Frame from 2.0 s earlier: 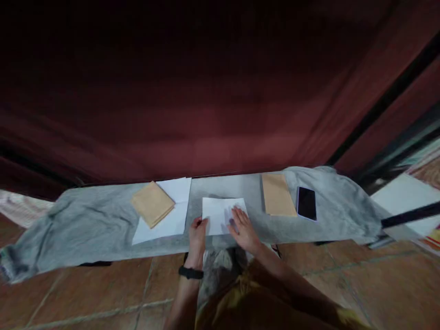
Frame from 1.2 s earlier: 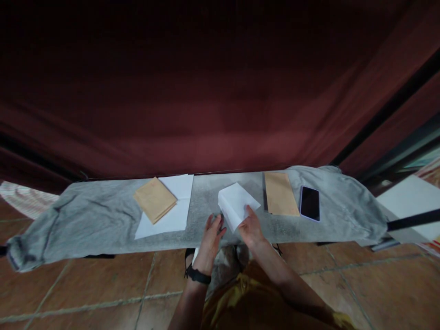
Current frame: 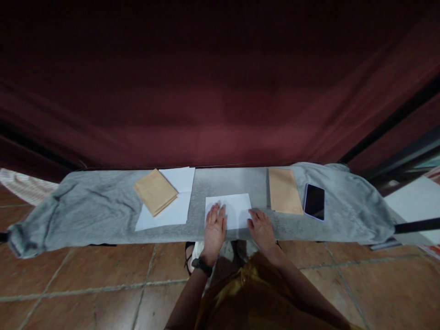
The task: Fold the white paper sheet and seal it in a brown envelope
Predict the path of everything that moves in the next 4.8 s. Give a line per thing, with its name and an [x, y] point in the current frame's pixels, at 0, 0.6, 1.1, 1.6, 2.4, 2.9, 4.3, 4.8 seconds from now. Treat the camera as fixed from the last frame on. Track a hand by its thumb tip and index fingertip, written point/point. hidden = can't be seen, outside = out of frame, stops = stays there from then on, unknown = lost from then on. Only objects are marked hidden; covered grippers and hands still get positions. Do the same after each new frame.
left hand: [224, 219]/[224, 208] [226, 222]/[227, 209] [220, 216]/[214, 206] [236, 208]/[233, 197] [219, 212]/[220, 199] [224, 210]/[221, 198] [218, 225]/[215, 210] [221, 235]/[218, 219]
right hand: [251, 220]/[248, 212] [229, 220]/[228, 207] [240, 216]/[242, 203] [241, 216]/[242, 203] [221, 210]/[221, 199] [229, 210]/[230, 198] [246, 220]/[247, 207] [241, 236]/[242, 219]

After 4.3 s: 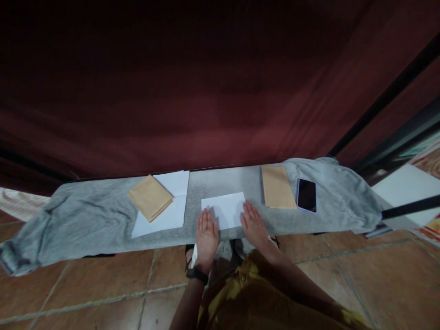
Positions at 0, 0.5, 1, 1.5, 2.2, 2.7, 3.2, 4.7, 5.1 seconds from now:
left hand: [215, 226]/[211, 211] [218, 236]/[215, 220] [208, 235]/[213, 225] [216, 230]/[218, 217] [225, 217]/[227, 203] [224, 210]/[223, 199] [213, 213]/[207, 202] [217, 210]/[216, 199] [217, 211]/[216, 199]
right hand: [242, 219]/[242, 205] [238, 235]/[238, 218] [243, 235]/[244, 218] [236, 231]/[236, 216] [225, 212]/[223, 201] [227, 207]/[228, 197] [236, 207]/[242, 196] [223, 215]/[220, 205] [226, 231]/[222, 219]

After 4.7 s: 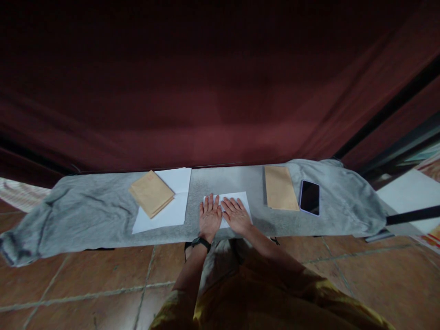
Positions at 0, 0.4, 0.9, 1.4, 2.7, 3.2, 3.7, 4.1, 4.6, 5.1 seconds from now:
left hand: [218, 209]/[218, 197] [218, 209]/[218, 197] [225, 215]/[224, 203] [220, 212]/[212, 202] [218, 210]/[213, 198] [218, 209]/[212, 198] [214, 213]/[206, 203] [233, 218]/[229, 205] [222, 222]/[215, 210] [219, 223]/[212, 211]
right hand: [224, 214]/[221, 204] [228, 230]/[223, 218] [237, 232]/[237, 216] [245, 232]/[248, 215] [222, 210]/[223, 200] [235, 204]/[239, 193] [240, 205]/[245, 194] [240, 205]/[245, 194] [241, 205]/[245, 194] [227, 221]/[226, 209]

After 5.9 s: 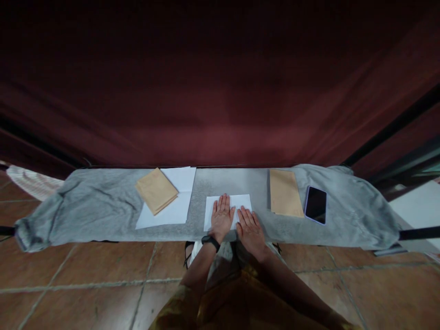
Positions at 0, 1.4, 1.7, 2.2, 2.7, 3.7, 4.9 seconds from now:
left hand: [232, 209]/[229, 197] [230, 220]/[231, 208] [234, 232]/[234, 215] [234, 241]/[237, 225] [234, 240]/[236, 226] [228, 241]/[232, 228] [219, 211]/[212, 200]
right hand: [238, 225]/[238, 212] [236, 211]/[237, 200] [239, 212]/[238, 201] [237, 214]/[235, 203] [227, 214]/[223, 204] [232, 231]/[227, 219] [242, 236]/[246, 219]

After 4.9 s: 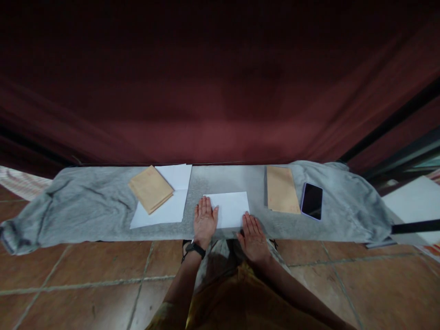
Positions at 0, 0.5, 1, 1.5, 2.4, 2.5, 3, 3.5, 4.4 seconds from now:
left hand: [216, 209]/[209, 198] [215, 210]/[210, 199] [215, 210]/[207, 198] [208, 211]/[201, 200] [220, 207]/[215, 196] [219, 208]/[214, 196] [220, 208]/[216, 196] [216, 210]/[208, 199] [223, 227]/[222, 211]
right hand: [239, 234]/[243, 217] [224, 211]/[226, 199] [232, 206]/[237, 194] [240, 207]/[244, 195] [240, 207]/[244, 195] [239, 206]/[244, 195] [225, 207]/[227, 196] [236, 208]/[240, 196] [237, 223]/[236, 210]

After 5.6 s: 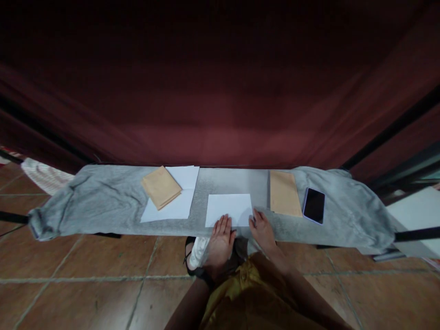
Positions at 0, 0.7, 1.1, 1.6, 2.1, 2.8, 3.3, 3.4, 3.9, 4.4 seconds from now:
left hand: [233, 233]/[231, 218] [235, 229]/[233, 216] [221, 214]/[226, 207] [222, 207]/[220, 205] [223, 209]/[217, 203] [225, 213]/[226, 203] [231, 225]/[233, 213] [231, 224]/[233, 213] [237, 229]/[239, 220] [240, 235]/[245, 221]
right hand: [252, 219]/[252, 210] [249, 216]/[247, 220] [256, 209]/[255, 204] [250, 212]/[249, 207] [251, 206]/[249, 198] [248, 215]/[245, 208] [248, 214]/[246, 207] [248, 215]/[246, 208] [225, 209]/[218, 205] [223, 193]/[219, 186]

